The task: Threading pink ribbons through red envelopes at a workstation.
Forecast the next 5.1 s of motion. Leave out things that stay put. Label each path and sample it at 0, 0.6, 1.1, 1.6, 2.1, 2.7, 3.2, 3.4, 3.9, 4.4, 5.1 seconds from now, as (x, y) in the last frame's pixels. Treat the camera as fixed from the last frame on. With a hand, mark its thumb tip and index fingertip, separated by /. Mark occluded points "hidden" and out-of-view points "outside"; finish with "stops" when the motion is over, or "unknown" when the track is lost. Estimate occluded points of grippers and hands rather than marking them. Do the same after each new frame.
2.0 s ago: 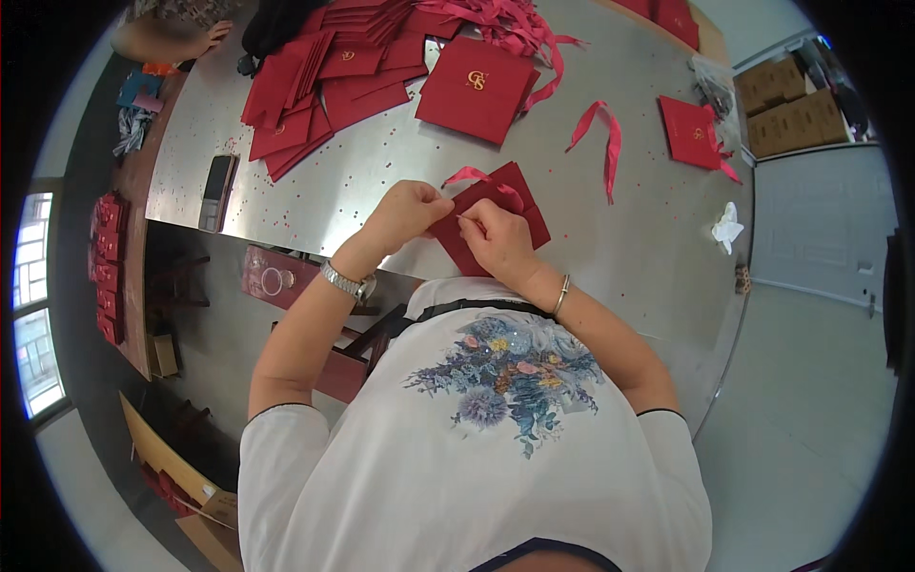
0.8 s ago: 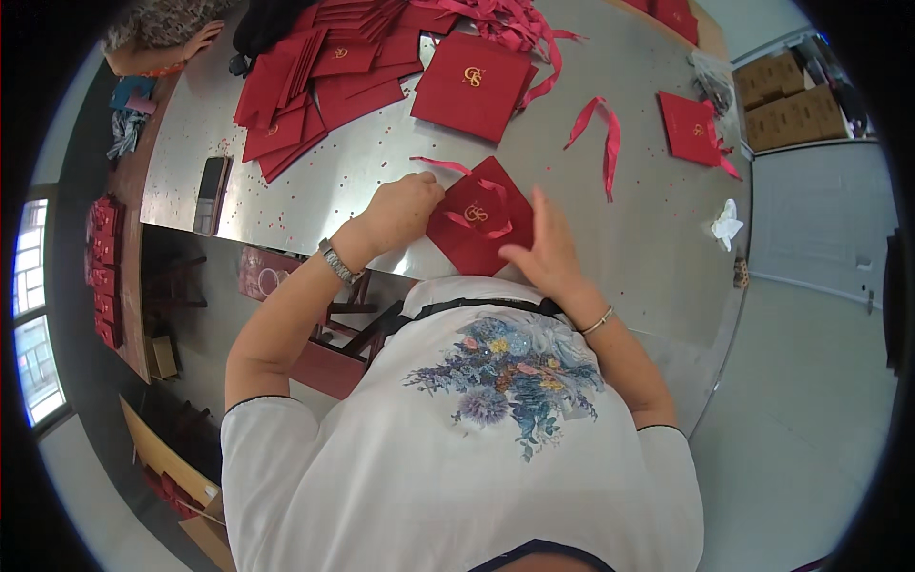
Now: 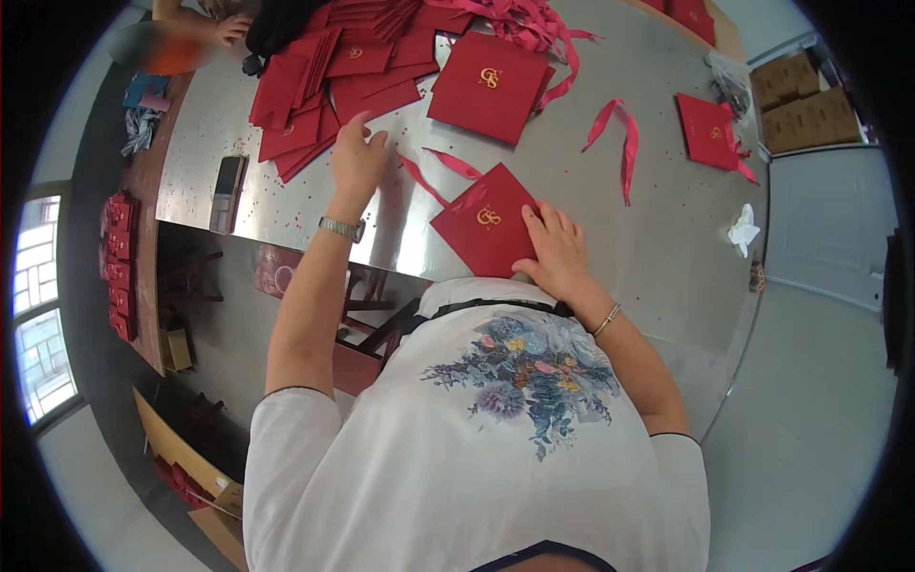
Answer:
red paper envelope bag with gold logo: (490, 220) (492, 221) (493, 220) (493, 220) (497, 225) (528, 215) (469, 211) (475, 217) (479, 229) (484, 228) (476, 230)
pink ribbon: (448, 169) (462, 166) (467, 163) (465, 154) (455, 158) (480, 152) (478, 142) (484, 147) (501, 155) (506, 158) (498, 159)
pink ribbon: (628, 117) (628, 117) (628, 117) (628, 117) (631, 124) (641, 131) (641, 138) (641, 152) (582, 188) (579, 187) (574, 198)
left hand: (384, 139)/(379, 131) (453, 199)/(460, 183) (459, 166)/(464, 162) (459, 153)/(459, 151) (468, 186)/(461, 182) (475, 185)/(482, 180) (441, 172)/(435, 157) (458, 186)/(451, 170) (474, 198)/(480, 186) (476, 201)/(479, 187) (468, 199)/(471, 191)

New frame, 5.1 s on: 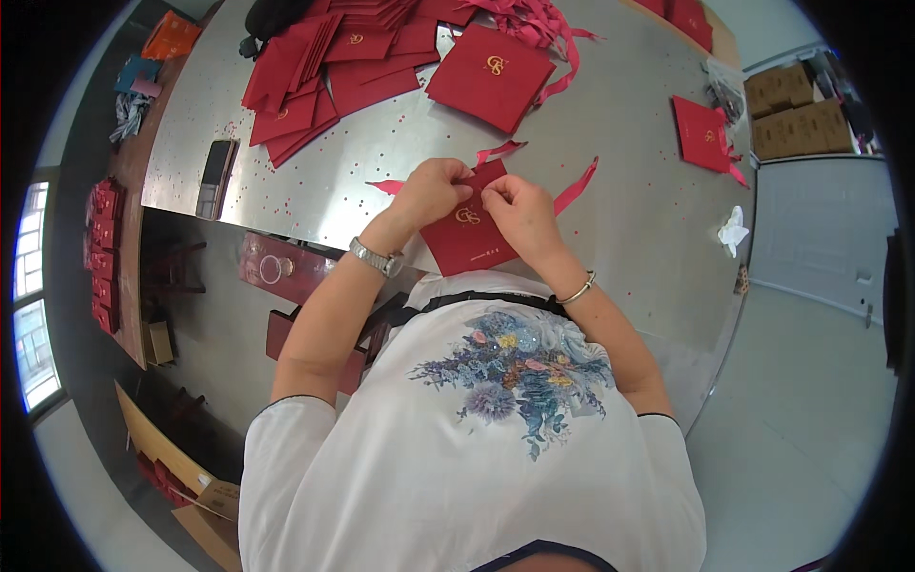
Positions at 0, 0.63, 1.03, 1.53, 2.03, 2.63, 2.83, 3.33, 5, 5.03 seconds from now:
pink ribbon: (495, 152) (503, 151) (494, 151) (491, 153) (496, 152) (498, 151) (499, 152) (513, 157) (524, 173) (524, 173)
pink ribbon: (572, 192) (571, 192) (572, 192) (572, 192) (572, 192) (575, 193) (577, 192) (511, 194) (478, 237) (478, 238)
left hand: (463, 190)/(466, 182) (476, 197)/(479, 182) (465, 191)/(467, 180) (463, 192)/(466, 182) (468, 193)/(471, 180) (475, 188)/(477, 185) (473, 193)/(475, 193) (438, 184)/(440, 176) (452, 207)/(457, 201) (453, 207)/(457, 202)

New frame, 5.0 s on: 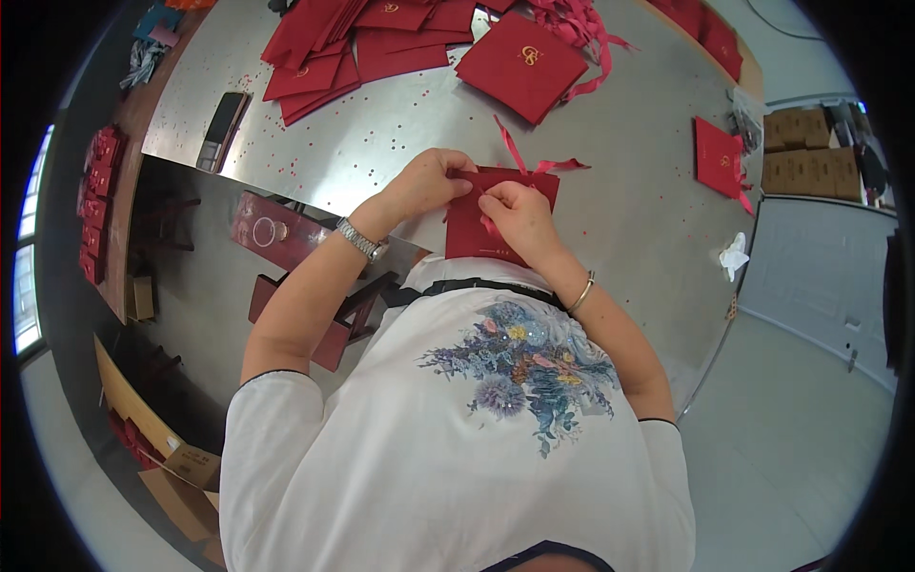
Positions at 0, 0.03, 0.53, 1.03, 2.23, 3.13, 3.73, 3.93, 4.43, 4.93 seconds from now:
red paper envelope bag with gold logo: (497, 214) (498, 215) (498, 215) (499, 217) (495, 213) (512, 220) (523, 219) (522, 218) (511, 216) (508, 217)
pink ribbon: (543, 166) (544, 166) (545, 163) (545, 166) (544, 161) (529, 146) (514, 137) (508, 133) (508, 134) (550, 159)
pink ribbon: (489, 223) (489, 223) (484, 215) (485, 215) (465, 157) (525, 205) (540, 214) (533, 213) (528, 207) (545, 187)
left hand: (466, 189)/(472, 184) (467, 189)/(472, 185) (464, 187)/(468, 177) (468, 198)/(472, 188) (443, 105)/(431, 98) (517, 187)/(519, 184) (530, 205)/(536, 203) (523, 203)/(531, 203) (520, 201)/(525, 198) (527, 201)/(529, 194)
right hand: (483, 200)/(483, 202) (482, 199)/(481, 203) (480, 191)/(484, 198) (481, 191)/(488, 198) (479, 210)/(493, 186) (524, 158)/(534, 170) (498, 155)/(510, 175) (502, 149)/(513, 162) (515, 141)/(521, 150) (544, 156)/(547, 183)

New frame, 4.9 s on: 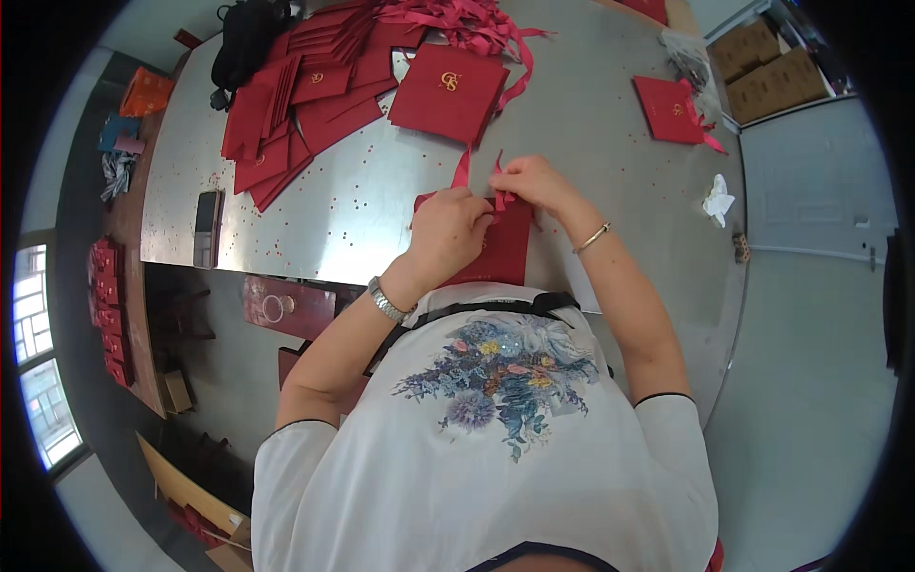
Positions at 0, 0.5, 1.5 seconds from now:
red paper envelope bag with gold logo: (473, 240) (476, 242) (628, 143)
pink ribbon: (499, 172) (503, 162) (591, 76)
pink ribbon: (500, 200) (494, 191) (644, 105)
left hand: (485, 220)/(486, 212) (476, 215)/(472, 208) (430, 186)/(425, 169)
right hand: (491, 171)/(505, 195) (497, 160)/(504, 178) (661, 161)/(656, 152)

